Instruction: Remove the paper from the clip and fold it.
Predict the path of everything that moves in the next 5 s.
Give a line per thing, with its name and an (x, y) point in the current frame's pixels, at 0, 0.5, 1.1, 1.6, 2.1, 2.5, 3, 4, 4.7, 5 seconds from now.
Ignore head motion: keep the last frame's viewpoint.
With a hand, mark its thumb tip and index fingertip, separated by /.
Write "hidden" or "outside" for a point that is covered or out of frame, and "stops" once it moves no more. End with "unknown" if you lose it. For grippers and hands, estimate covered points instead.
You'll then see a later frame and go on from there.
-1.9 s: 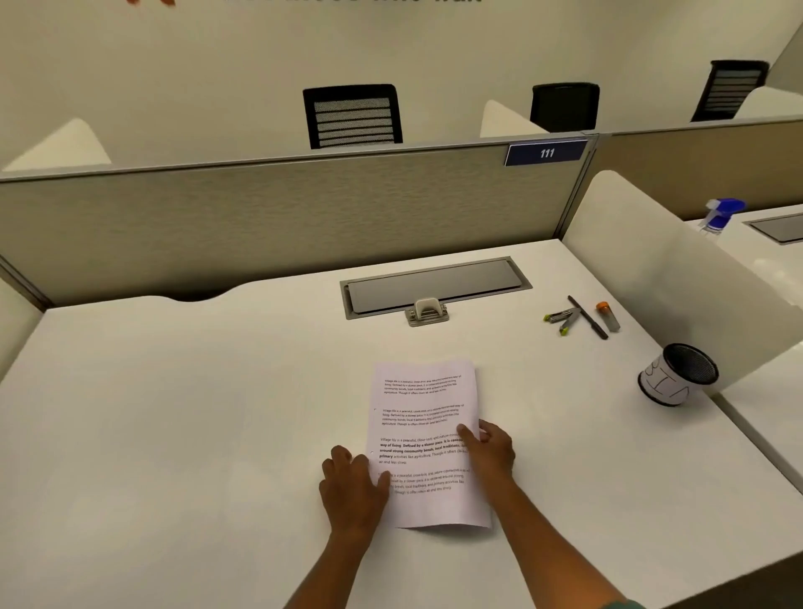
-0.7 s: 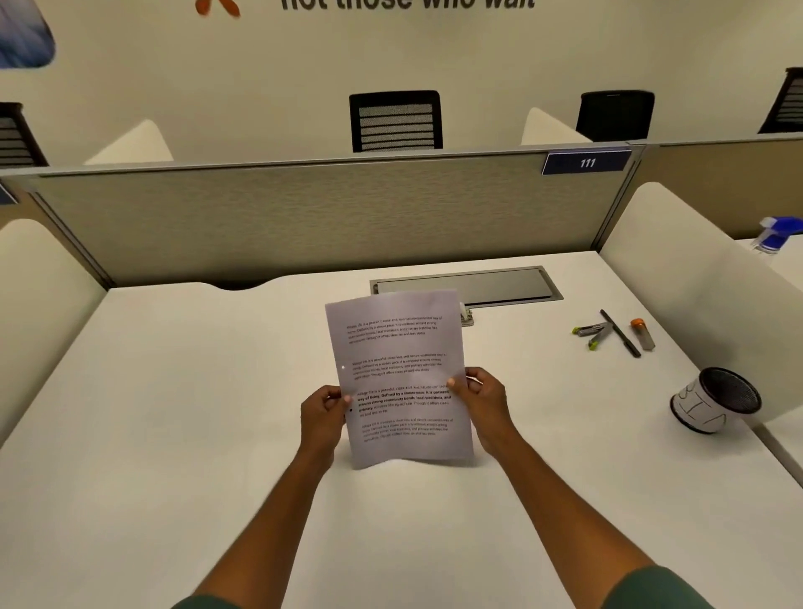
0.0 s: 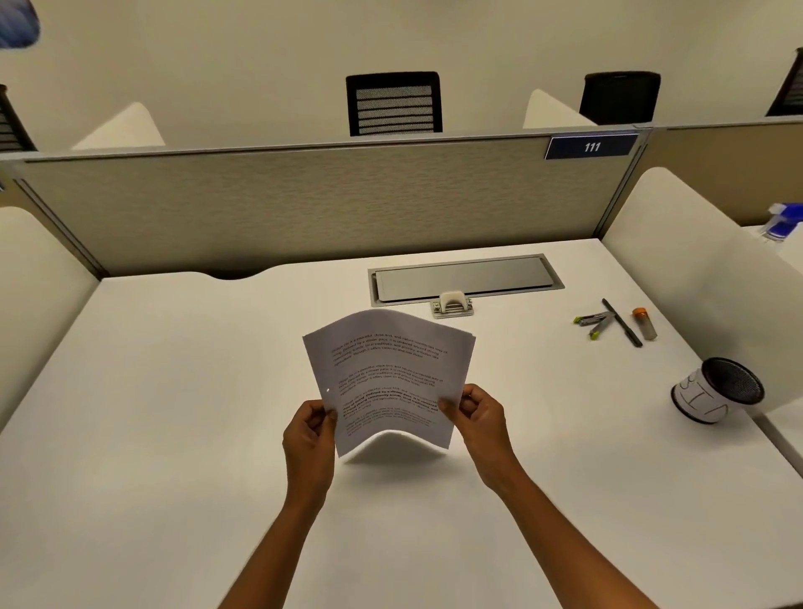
stack of printed white paper: (390, 380) (391, 395) (396, 385) (396, 388) (399, 397) (408, 405) (402, 372) (410, 371) (323, 369) (226, 373)
left hand: (331, 414)/(339, 409) (338, 411)/(345, 410) (345, 409)/(350, 405) (349, 408)/(347, 401) (349, 424)/(349, 407) (358, 433)/(361, 418) (358, 428)/(363, 418) (365, 447)/(366, 436) (270, 433)/(277, 423) (169, 433)/(173, 424)
right hand: (441, 400)/(443, 394) (450, 404)/(452, 400) (453, 399)/(453, 395) (454, 402)/(452, 396) (452, 414)/(449, 408) (459, 417)/(455, 416) (463, 421)/(457, 415) (468, 405)/(464, 407) (385, 409)/(379, 412) (294, 409)/(295, 421)

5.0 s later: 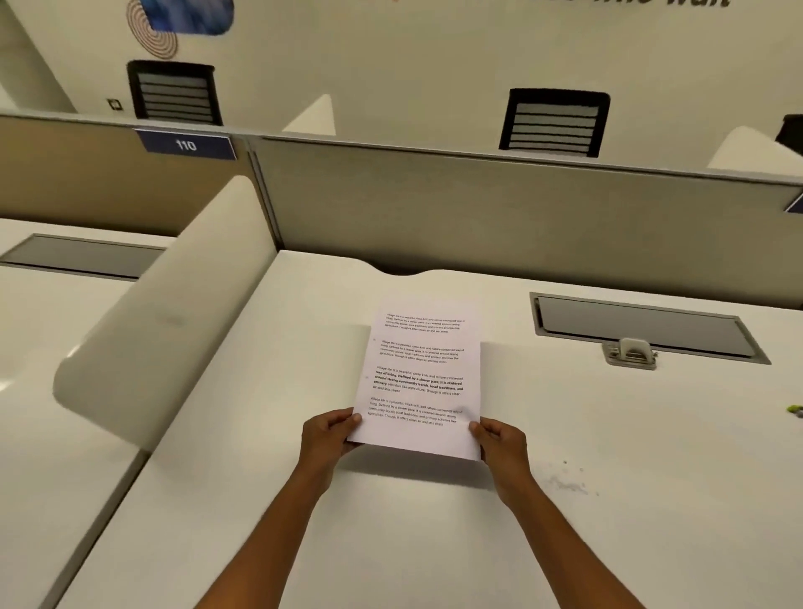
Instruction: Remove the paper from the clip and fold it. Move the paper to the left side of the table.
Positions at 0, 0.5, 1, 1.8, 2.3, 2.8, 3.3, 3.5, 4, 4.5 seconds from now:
stack of printed white paper: (422, 375) (342, 349) (317, 326) (302, 309) stops
left hand: (359, 420)/(362, 412) (277, 382)/(277, 378) (259, 352)/(259, 352) (238, 339)/(236, 345) (241, 337)/(237, 344) (257, 329)/(239, 327) (331, 322)/(304, 291) (370, 329)/(344, 290) (507, 366)/(475, 319) (582, 422)/(535, 373)
right hand: (472, 428)/(472, 440) (380, 388)/(375, 392) (350, 355)/(348, 361) (335, 336)/(333, 333) (331, 336)/(337, 333) (338, 327)/(358, 317) (364, 323)/(393, 295) (396, 330)/(426, 298) (525, 362)/(558, 331) (624, 411)/(642, 377)

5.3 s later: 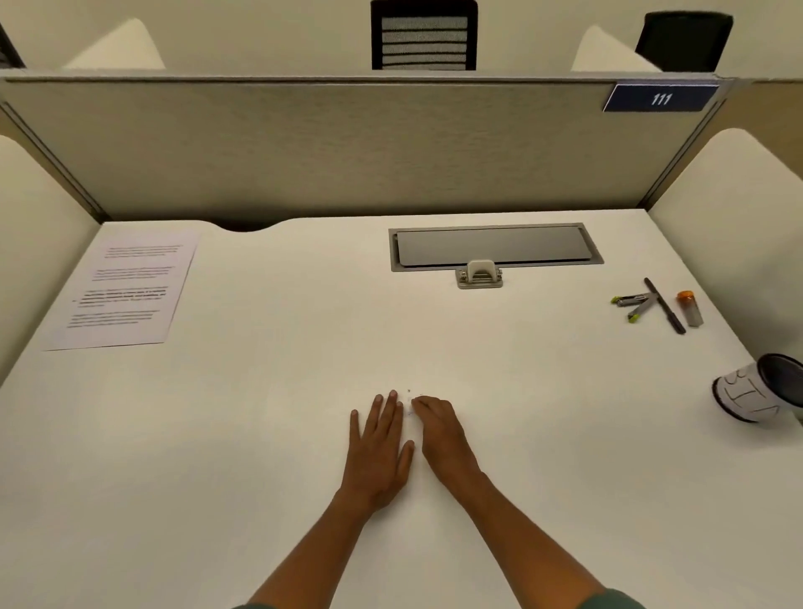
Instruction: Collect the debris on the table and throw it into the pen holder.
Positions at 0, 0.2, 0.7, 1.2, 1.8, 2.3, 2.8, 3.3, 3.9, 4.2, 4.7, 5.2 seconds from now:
tiny paper scraps: (409, 408) (412, 406) (415, 410) (417, 415) (415, 407) (410, 410) hidden hidden (436, 399) (486, 374) (703, 362) outside
left hand: (408, 441)/(398, 403) (402, 439)/(395, 400) (358, 434)/(341, 400) (420, 450)/(399, 410) (372, 437)/(358, 399) (401, 442)/(381, 403) (402, 442)/(381, 405) (403, 444)/(382, 404) (393, 423)/(381, 383) (455, 402)/(438, 360) (616, 404)/(596, 356) (702, 392)/(679, 346)
right hand: (425, 420)/(414, 398) (440, 413)/(426, 389) (400, 401)/(402, 407) (462, 427)/(452, 404) (421, 410)/(415, 393) (396, 422)/(394, 407) (409, 419)/(404, 424) (425, 443)/(412, 435) (434, 403)/(436, 398) (486, 378)/(485, 372) (712, 369)/(699, 362) outside

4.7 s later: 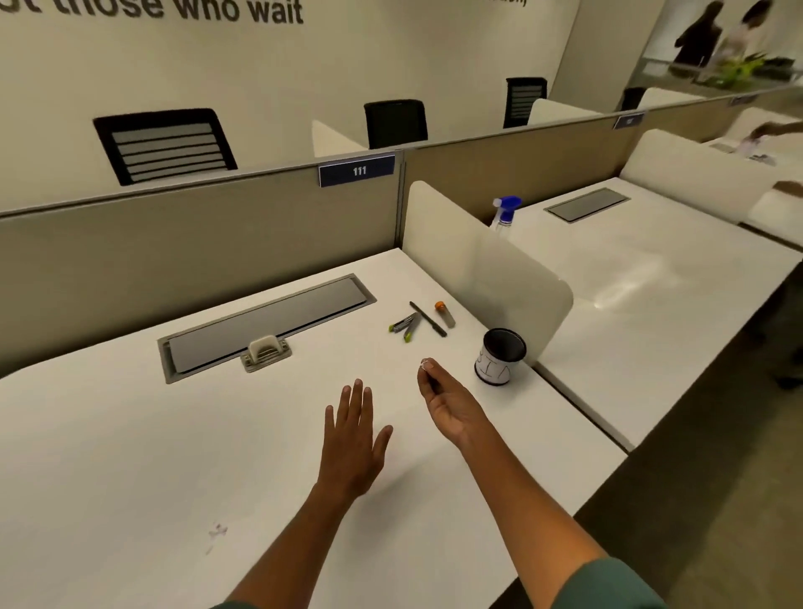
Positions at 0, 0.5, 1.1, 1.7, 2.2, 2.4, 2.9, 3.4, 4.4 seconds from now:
tiny paper scraps: (424, 363) (511, 327) (504, 334) hidden hidden hidden hidden hidden hidden
left hand: (386, 425)/(364, 389) (446, 382)/(426, 352) (421, 381)/(401, 354) (381, 389)/(357, 361) (277, 453)/(246, 422) (223, 494)/(189, 463) (160, 577)/(127, 544) (156, 602)/(122, 564) (156, 601)/(122, 563)
right hand: (427, 367)/(425, 363) (509, 330)/(514, 327) (516, 336)/(507, 337) (437, 347)/(452, 311) (332, 412)/(346, 364) (281, 451)/(295, 397) (240, 527)/(255, 485) (238, 545)/(216, 518) (232, 538)/(233, 522)

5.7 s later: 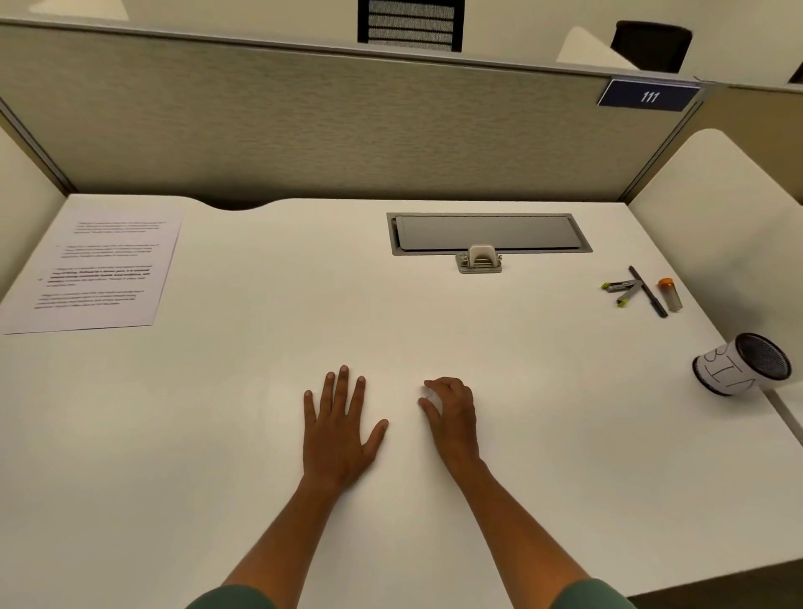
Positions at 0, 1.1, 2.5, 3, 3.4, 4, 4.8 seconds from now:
tiny paper scraps: (430, 393) hidden (607, 331) (797, 328) (794, 342) hidden hidden
left hand: (380, 421)/(357, 380) (380, 422)/(357, 381) (525, 360)/(501, 316) (627, 363)/(606, 320) (634, 361)/(616, 320) (638, 354)/(618, 313) (580, 353)/(557, 310)
right hand: (426, 402)/(427, 384) (449, 432)/(432, 420) (612, 336)/(605, 331) (798, 330)/outside (789, 344)/outside (780, 359)/(769, 351) (644, 341)/(675, 308)

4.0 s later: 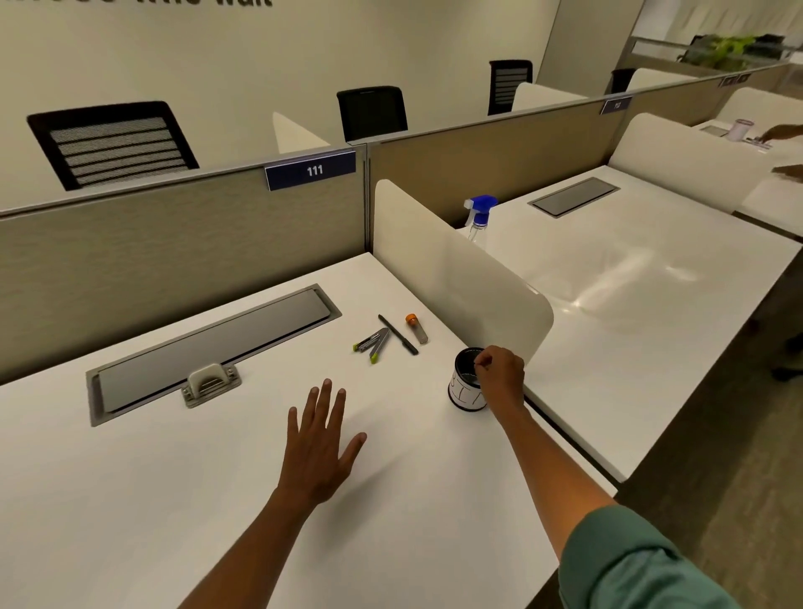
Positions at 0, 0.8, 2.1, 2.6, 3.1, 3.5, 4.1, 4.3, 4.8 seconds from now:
left hand: (359, 432)/(338, 392) (286, 472)/(261, 428) outside outside outside outside outside outside outside/(196, 579)
right hand: (486, 368)/(476, 365) (350, 423)/(369, 373) outside outside outside (170, 578)/(167, 585) (188, 567)/(189, 570) (194, 565)/(196, 568) (241, 531)/(244, 537)

